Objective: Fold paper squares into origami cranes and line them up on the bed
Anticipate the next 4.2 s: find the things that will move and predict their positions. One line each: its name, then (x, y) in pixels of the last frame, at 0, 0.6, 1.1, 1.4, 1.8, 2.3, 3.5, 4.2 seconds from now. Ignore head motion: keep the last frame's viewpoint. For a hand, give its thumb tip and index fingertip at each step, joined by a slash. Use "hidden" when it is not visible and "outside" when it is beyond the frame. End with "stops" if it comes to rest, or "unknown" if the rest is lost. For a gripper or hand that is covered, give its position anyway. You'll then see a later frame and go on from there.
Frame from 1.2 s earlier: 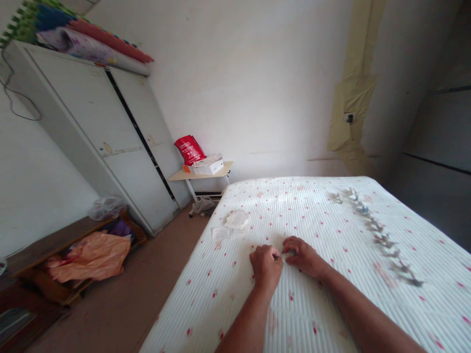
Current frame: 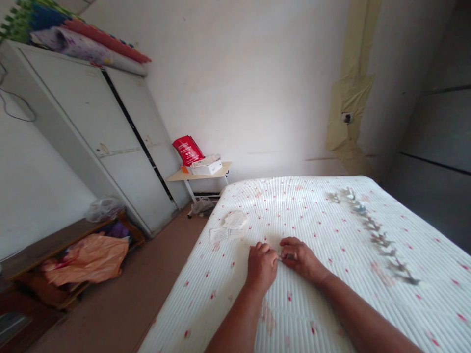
left hand: (274, 258)/(277, 263) (275, 260)/(277, 264) (275, 265)/(278, 269) (275, 265)/(278, 270) (275, 264)/(278, 270) (274, 266)/(278, 269) (276, 270)/(281, 266) (276, 271)/(283, 267)

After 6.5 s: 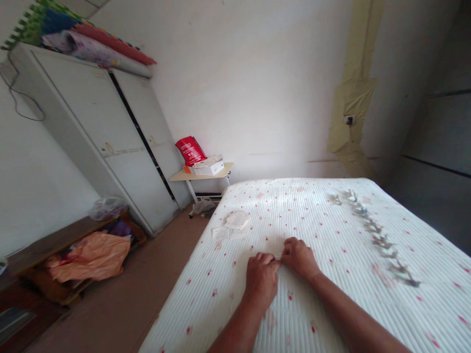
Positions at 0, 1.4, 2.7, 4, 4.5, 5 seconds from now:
left hand: (273, 271)/(282, 270) (277, 268)/(282, 268) (286, 269)/(282, 261) (280, 264)/(282, 260) (273, 258)/(278, 255) (277, 259)/(280, 261)

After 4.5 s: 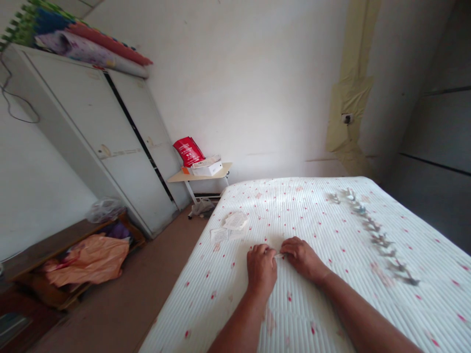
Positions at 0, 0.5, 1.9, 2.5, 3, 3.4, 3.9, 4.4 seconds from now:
left hand: (272, 259)/(277, 255) (276, 259)/(279, 261) (276, 259)/(279, 262) (276, 260)/(278, 263) (275, 263)/(279, 266) (275, 265)/(279, 267) (277, 269)/(281, 266) (278, 268)/(281, 265)

